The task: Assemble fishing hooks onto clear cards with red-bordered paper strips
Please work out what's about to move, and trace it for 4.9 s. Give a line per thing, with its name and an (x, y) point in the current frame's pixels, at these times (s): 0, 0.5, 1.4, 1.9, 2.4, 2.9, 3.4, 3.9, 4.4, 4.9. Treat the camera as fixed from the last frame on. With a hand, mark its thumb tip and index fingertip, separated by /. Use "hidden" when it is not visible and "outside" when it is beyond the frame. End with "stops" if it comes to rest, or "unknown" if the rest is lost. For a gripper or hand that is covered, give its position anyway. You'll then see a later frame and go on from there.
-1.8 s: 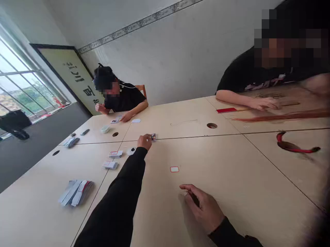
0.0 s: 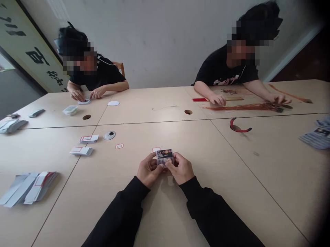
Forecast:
right hand: (168, 159)/(167, 160) (171, 160)/(169, 163) (181, 152)/(180, 158) (179, 152)/(179, 150) (173, 154)/(171, 150) (175, 155)/(174, 146) (176, 155)/(171, 150) (176, 154)/(171, 149) (181, 154)/(177, 156) (177, 153)/(175, 151)

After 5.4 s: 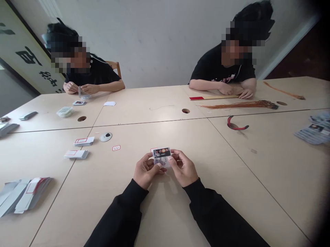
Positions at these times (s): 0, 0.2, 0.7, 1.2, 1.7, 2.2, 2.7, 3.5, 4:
clear fishing hook case with black label: (162, 157) (164, 158) (165, 165) (164, 165) (158, 156) (158, 156) (158, 156) (154, 157) (154, 156)
left hand: (164, 162)/(159, 154) (165, 165)/(157, 151) (161, 161)/(161, 155) (160, 162)/(155, 157) (159, 159)/(147, 144) (162, 161)/(151, 147) (162, 162)/(154, 148) (160, 160)/(146, 152) (161, 160)/(147, 152)
right hand: (170, 157)/(169, 152) (170, 157)/(168, 154) (170, 158)/(168, 149) (170, 156)/(169, 155) (171, 157)/(170, 153) (170, 160)/(167, 155) (170, 161)/(166, 157) stops

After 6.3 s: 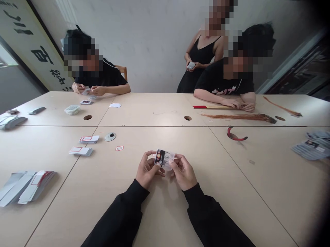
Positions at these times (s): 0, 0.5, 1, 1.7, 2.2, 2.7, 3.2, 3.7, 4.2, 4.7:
clear fishing hook case with black label: (165, 159) (164, 166) stops

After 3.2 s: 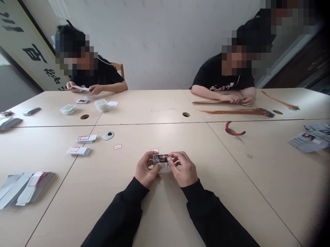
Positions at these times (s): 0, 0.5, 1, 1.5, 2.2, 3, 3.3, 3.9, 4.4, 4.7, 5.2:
right hand: (171, 158)/(169, 156) (171, 158)/(169, 158) (171, 158)/(165, 154) (172, 156)/(169, 155) (174, 158)/(172, 160) (174, 159)/(173, 161) (174, 159)/(173, 158) (173, 160)/(172, 162) (173, 159)/(173, 155) (172, 158)/(170, 159) (171, 158)/(173, 160)

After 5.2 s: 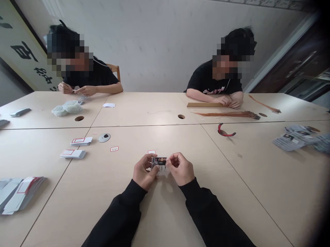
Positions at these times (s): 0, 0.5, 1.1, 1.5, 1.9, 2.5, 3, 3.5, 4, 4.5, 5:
clear fishing hook case with black label: (159, 164) (160, 166) (164, 167) (168, 167) (167, 164) (165, 163) (164, 157) stops
white paper strip with red-bordered label: hidden hidden hidden hidden hidden (74, 153) (62, 146) (157, 158) (159, 157) (165, 160) (164, 157)
left hand: (161, 165)/(157, 156) (160, 165)/(155, 156) (116, 173)/(115, 166) (8, 208)/(2, 198) (53, 166)/(59, 158) (72, 154)/(73, 154) (62, 146)/(62, 145) (155, 160)/(160, 160) (156, 158)/(151, 150) (155, 157)/(155, 156) (158, 160)/(157, 163)
right hand: (168, 159)/(170, 161) (167, 156)/(166, 160) (169, 158)/(168, 159) (162, 173)/(167, 156) (163, 170)/(167, 156) (163, 171)/(167, 155) (161, 164)/(167, 151) (160, 156)/(157, 156) (165, 157)/(163, 151) (161, 159)/(159, 160) (163, 157)/(162, 165)

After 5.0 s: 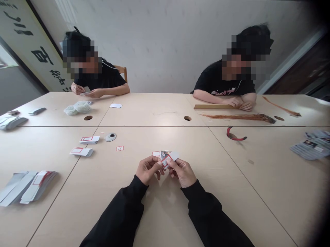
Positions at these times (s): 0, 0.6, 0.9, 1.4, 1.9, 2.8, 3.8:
white paper strip with red-bordered label: (169, 159) (170, 159) (169, 155) (158, 156) (158, 157) (163, 162) (167, 164)
left hand: (163, 162)/(162, 164) (164, 164)/(163, 165) (161, 160)/(161, 162) (163, 162)/(163, 164) (166, 163)/(164, 166) (164, 163)/(160, 166) (157, 158)/(159, 152)
right hand: (167, 159)/(167, 167) (168, 159)/(167, 167) (171, 160)/(175, 156) (167, 164)/(163, 163) (166, 164)/(164, 165) (167, 163)/(164, 167) (167, 161)/(165, 163)

